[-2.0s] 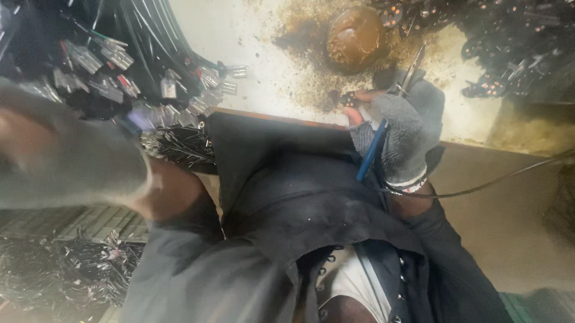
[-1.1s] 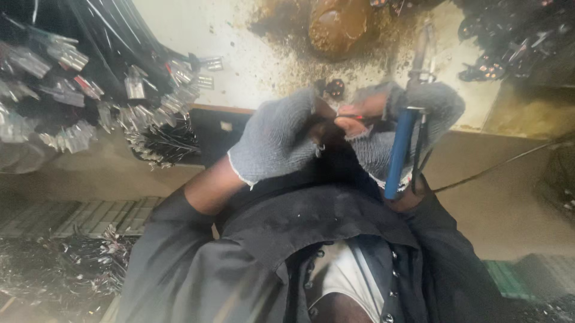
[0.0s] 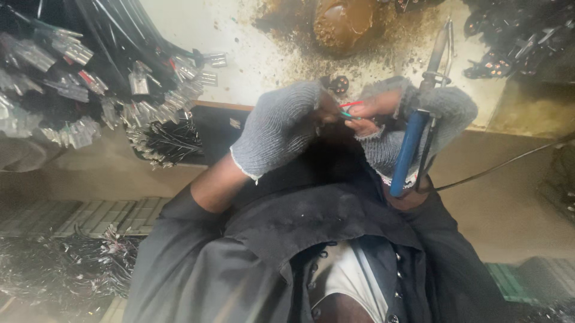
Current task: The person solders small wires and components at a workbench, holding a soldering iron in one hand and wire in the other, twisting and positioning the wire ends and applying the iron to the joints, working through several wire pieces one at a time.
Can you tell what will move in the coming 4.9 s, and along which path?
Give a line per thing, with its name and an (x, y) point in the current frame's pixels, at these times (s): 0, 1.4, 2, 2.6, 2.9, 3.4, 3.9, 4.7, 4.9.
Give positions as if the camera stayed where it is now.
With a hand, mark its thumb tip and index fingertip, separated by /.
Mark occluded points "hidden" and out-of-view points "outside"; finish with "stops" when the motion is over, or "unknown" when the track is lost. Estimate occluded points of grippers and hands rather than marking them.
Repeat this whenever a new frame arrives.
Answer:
blue-handled soldering iron: (420, 109) (427, 104) (376, 98) (383, 136) (381, 153) (380, 155) (364, 153) stops
black cable with red and green wires: (332, 111) (294, 99) (292, 91) (311, 117) (316, 120) (318, 119) (323, 122) stops
left hand: (322, 116)/(330, 109) (322, 93)/(312, 89) (313, 75)/(302, 75) (321, 108)/(314, 103) (324, 112)/(318, 108) (329, 111)/(319, 105) (325, 124)/(316, 109) (327, 124)/(317, 107) (329, 121)/(319, 104)
right hand: (351, 113)/(361, 109) (372, 93)/(384, 86) (334, 99)/(345, 87) (356, 145)/(376, 113) (359, 144)/(372, 129) (363, 140)/(372, 140) (351, 138)/(357, 155) (359, 150)/(359, 155) (355, 153)/(358, 155)

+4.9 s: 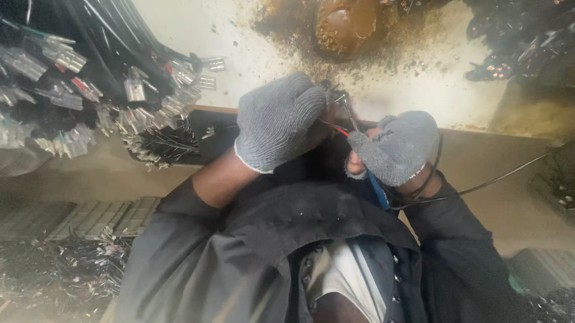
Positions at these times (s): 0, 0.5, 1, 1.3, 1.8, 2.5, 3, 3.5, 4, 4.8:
blue-handled soldering iron: (365, 151) (372, 153) (378, 156) (408, 131) (397, 103) (415, 125) (413, 122) (412, 124) (423, 108) (412, 121)
black cable with red and green wires: (323, 121) (326, 121) (323, 121) (324, 121) (325, 122) (327, 131) (329, 121) (322, 122) (283, 32) (286, 127)
small round black connector: (341, 98) (341, 98) (341, 98) (341, 98) (338, 97) (347, 109) (347, 90) (339, 79) (335, 89) (328, 106)
left hand: (329, 122)/(319, 106) (333, 110)/(318, 105) (329, 113)/(317, 106) (330, 119)/(318, 105) (323, 124)/(321, 101) (333, 138)/(326, 114) (330, 133)/(325, 120) (339, 134)/(321, 127) (310, 34)/(298, 32) (312, 145)/(303, 137)
right hand: (354, 154)/(357, 155) (360, 146)/(363, 140) (359, 145)/(362, 130) (380, 140)/(379, 114) (348, 102)/(348, 90) (348, 128)/(358, 114) (353, 123)/(363, 121) (349, 120)/(357, 120) (366, 97)/(367, 106) (337, 119)/(362, 93)

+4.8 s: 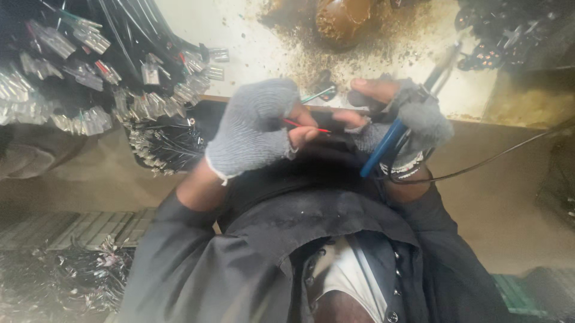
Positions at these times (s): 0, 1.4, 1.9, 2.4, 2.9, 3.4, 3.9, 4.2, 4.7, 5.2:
blue-handled soldering iron: (409, 112) (374, 103) (383, 129) (376, 146) (363, 144) (372, 146) (368, 145) (381, 146) (402, 97) (384, 96)
black cable with red and green wires: (289, 118) (320, 87) (325, 90) (328, 91) (330, 91) (332, 91) (330, 90) stops
left hand: (314, 136)/(305, 128) (342, 105)/(319, 99) (333, 92)/(312, 99) (329, 95)/(313, 99) (329, 97)/(315, 100) (334, 100)/(317, 99) (331, 92)/(315, 96) (330, 89)/(315, 97) (332, 91)/(317, 97) (329, 100)/(322, 98)
right hand: (338, 112)/(360, 87) (335, 97)/(346, 86) (343, 137)/(349, 98) (354, 141)/(358, 123) (346, 138)/(348, 133) (356, 139)/(358, 129) (352, 137)/(354, 126) (358, 131)/(364, 119) (361, 103)/(362, 90) (346, 96)/(345, 85)

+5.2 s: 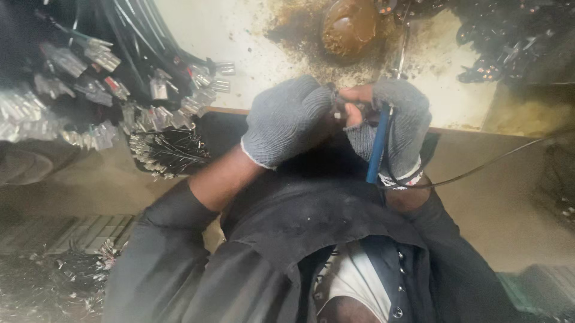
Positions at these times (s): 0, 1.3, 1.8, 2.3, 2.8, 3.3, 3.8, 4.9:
blue-handled soldering iron: (386, 106) (441, 103) (445, 27) (407, 99) (399, 106) (406, 92) (403, 90) (389, 88)
small round black connector: hidden hidden hidden (349, 99) hidden hidden hidden (343, 88)
right hand: (348, 105)/(348, 95) (386, 91)/(429, 72) (397, 21)/(420, 14) (358, 106)/(365, 99) (343, 107)/(356, 104) (345, 103)/(362, 103) (348, 99)/(353, 94) (343, 90)/(374, 68)

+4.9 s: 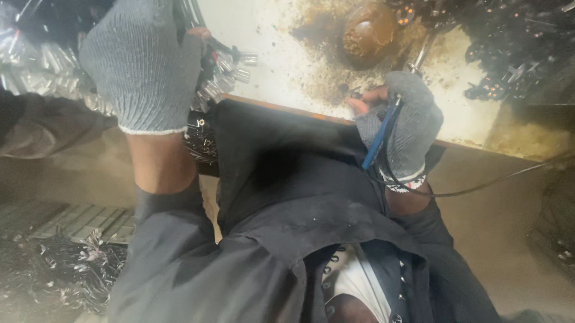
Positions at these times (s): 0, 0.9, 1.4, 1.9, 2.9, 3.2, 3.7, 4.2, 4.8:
blue-handled soldering iron: (398, 100) (458, 139) (409, 137) (416, 145) (418, 122) (411, 131) (408, 113) (387, 116) (395, 140)
black cable with red and green wires: hidden (345, 135) (343, 130) (326, 138) (327, 122) (323, 137) (309, 56) (303, 103) (328, 113)
left hand: (195, 31)/(168, 16) (283, 167)/(326, 128) (350, 139)/(355, 115) (341, 143)/(344, 140) (346, 130)/(340, 125) (345, 134)/(331, 131) (335, 59)/(316, 55) (324, 104)/(318, 101) (336, 119)/(337, 107)
right hand: (353, 98)/(385, 80) (385, 130)/(395, 119) (361, 131)/(356, 125) (361, 132)/(360, 128) (352, 123)/(357, 122) (351, 124)/(357, 124) (362, 101)/(371, 103) (347, 106)/(362, 96) (367, 145)/(385, 123)

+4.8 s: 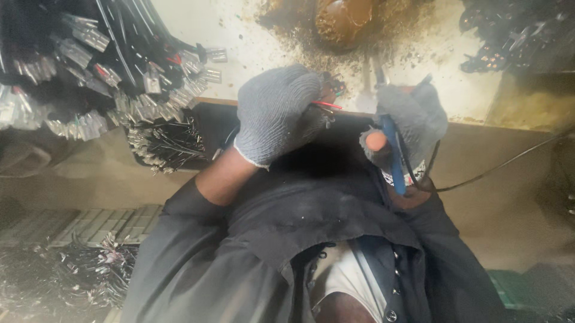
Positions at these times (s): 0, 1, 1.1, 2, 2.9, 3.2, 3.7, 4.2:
blue-handled soldering iron: (388, 124) (370, 145) (367, 146) (372, 148) (397, 97) (388, 112) (386, 95) (416, 107)
black cable with red and green wires: (314, 102) (319, 103) (319, 103) (319, 102) (321, 103) (324, 107) (311, 111) (328, 111)
small round black connector: (336, 89) (336, 89) (336, 89) (336, 89) (338, 90) (335, 91) (336, 91) (348, 87)
left hand: (324, 107)/(322, 95) (328, 106)/(323, 95) (328, 105)/(323, 95) (329, 104)/(325, 95) (327, 100)/(325, 93) (328, 107)/(319, 95) (325, 120)/(326, 95) (334, 116)/(331, 108)
right hand: (358, 133)/(377, 105) (348, 141)/(352, 130) (347, 141)/(352, 128) (349, 143)/(353, 130) (352, 98)/(356, 91) (351, 103)/(348, 91) (346, 95)/(350, 86) (348, 113)/(356, 102)

